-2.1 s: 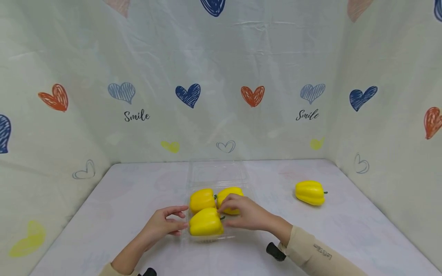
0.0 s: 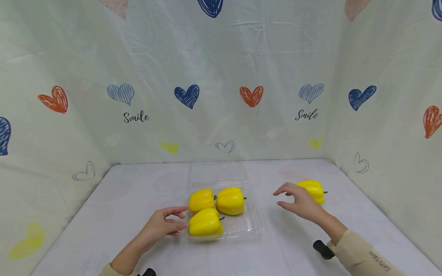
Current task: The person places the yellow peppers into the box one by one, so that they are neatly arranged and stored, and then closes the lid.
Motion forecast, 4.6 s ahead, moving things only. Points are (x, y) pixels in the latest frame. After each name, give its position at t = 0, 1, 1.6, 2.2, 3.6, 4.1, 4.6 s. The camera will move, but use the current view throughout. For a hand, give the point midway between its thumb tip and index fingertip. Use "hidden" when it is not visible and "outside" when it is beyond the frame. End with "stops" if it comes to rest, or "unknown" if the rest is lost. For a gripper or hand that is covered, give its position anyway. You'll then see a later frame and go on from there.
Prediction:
yellow bell pepper: (311, 192) (311, 192) (309, 193) (303, 196) (279, 201) (271, 200) (260, 204)
right hand: (275, 202) (301, 194) (310, 194) (305, 197) (282, 205) (275, 205) (263, 210)

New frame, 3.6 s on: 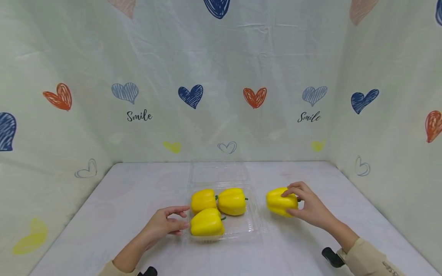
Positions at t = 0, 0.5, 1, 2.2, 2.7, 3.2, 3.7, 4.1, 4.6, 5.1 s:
yellow bell pepper: (282, 202) (275, 201) (264, 205) (242, 214) (242, 216) (241, 220) stops
right hand: (284, 206) (277, 206) (266, 211) (244, 219) (243, 221) (242, 228) (242, 226) (242, 224) (244, 217) (251, 206)

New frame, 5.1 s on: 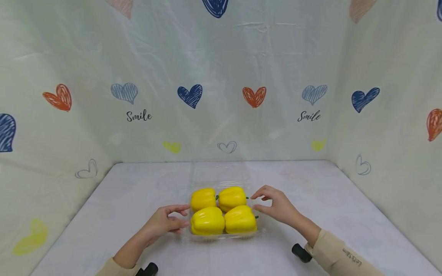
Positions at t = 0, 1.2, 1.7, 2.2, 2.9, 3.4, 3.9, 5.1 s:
left hand: (186, 217) (181, 190) (182, 182) (186, 175) (189, 176) (187, 171) (185, 175) (181, 192)
right hand: (250, 205) (253, 187) (251, 179) (249, 173) (247, 174) (250, 164) (253, 164) (260, 188)

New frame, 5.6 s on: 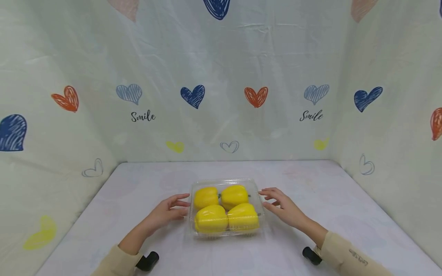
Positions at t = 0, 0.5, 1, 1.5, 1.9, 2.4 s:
left hand: (186, 204) (187, 213) (188, 218) (188, 217) (188, 216) (189, 213)
right hand: (259, 200) (261, 209) (262, 214) stops

